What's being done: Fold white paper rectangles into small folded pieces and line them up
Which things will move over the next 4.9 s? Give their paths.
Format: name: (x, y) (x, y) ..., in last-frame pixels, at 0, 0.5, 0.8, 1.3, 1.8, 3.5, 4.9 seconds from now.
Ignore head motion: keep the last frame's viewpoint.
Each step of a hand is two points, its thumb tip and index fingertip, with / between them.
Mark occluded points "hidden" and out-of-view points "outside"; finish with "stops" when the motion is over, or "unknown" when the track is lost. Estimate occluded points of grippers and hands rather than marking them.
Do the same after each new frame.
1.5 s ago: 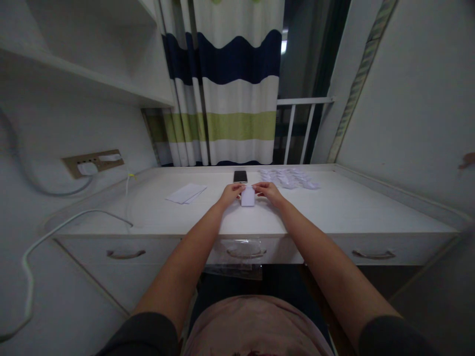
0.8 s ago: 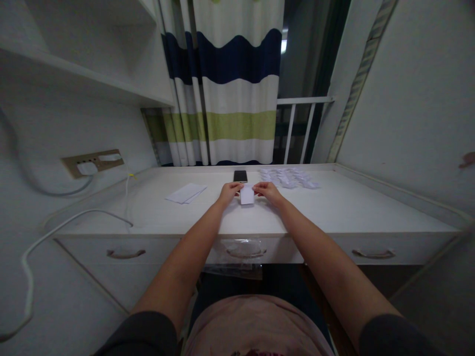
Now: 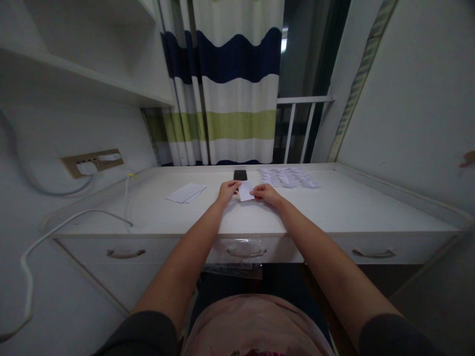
right hand: (248, 194)/(252, 196) (248, 194)/(251, 195) (250, 189)/(252, 186) (248, 191)/(250, 190) (249, 190)/(249, 188) (253, 188)/(253, 188) (248, 191)/(246, 189)

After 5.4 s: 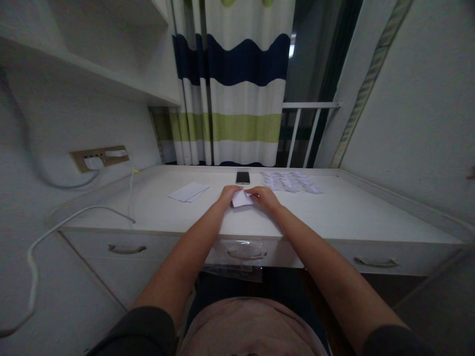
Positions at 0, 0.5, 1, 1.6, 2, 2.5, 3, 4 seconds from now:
left hand: (244, 189)/(243, 190) (244, 188)/(243, 189) (246, 183)/(245, 181) (250, 194)/(249, 189) (252, 198)/(251, 192) (252, 196)/(250, 190) (252, 196)/(250, 190) (246, 191)/(244, 187)
right hand: (251, 196)/(243, 193) (246, 194)/(243, 193) (250, 192)/(253, 187) (250, 191)/(253, 188) (251, 189)/(253, 192) (251, 188)/(252, 191) (250, 190)/(252, 192) (252, 191)/(254, 195)

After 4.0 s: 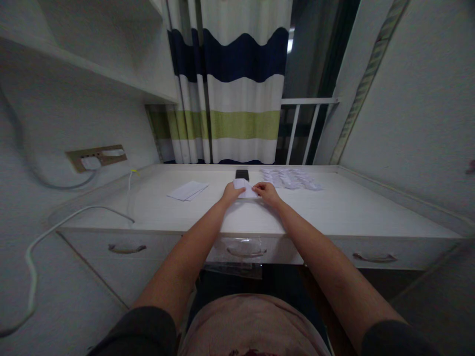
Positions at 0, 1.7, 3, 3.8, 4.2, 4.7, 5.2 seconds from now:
white paper sheet: (247, 190) (252, 197) stops
left hand: (245, 189)/(243, 185) (250, 190)/(253, 185) (254, 194)/(254, 185) (255, 199)/(251, 199) (258, 199)/(250, 201) (257, 199)/(250, 202) (255, 189)/(253, 200)

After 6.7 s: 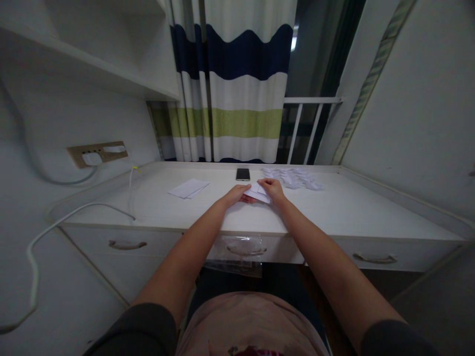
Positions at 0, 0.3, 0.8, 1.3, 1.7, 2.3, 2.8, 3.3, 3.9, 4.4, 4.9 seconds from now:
white paper sheet: (257, 194) (256, 193) (253, 191) (248, 185) stops
left hand: (254, 184)/(256, 192) (254, 188)/(255, 184) (252, 190)/(255, 188) (247, 184)/(248, 182) stops

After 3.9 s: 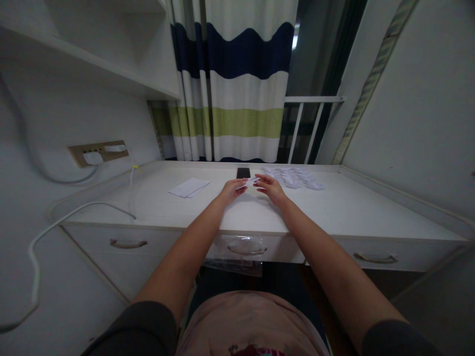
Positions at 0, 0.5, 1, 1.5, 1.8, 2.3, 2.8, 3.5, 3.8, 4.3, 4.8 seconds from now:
right hand: (256, 182)/(255, 176) (256, 182)/(255, 176) (256, 188)/(253, 183) (251, 188)/(251, 188) (252, 185)/(253, 188) (255, 180)/(257, 185) (256, 181)/(260, 185) (257, 180)/(257, 181) (257, 181)/(256, 182) (256, 181)/(256, 179) (252, 187)/(253, 186)

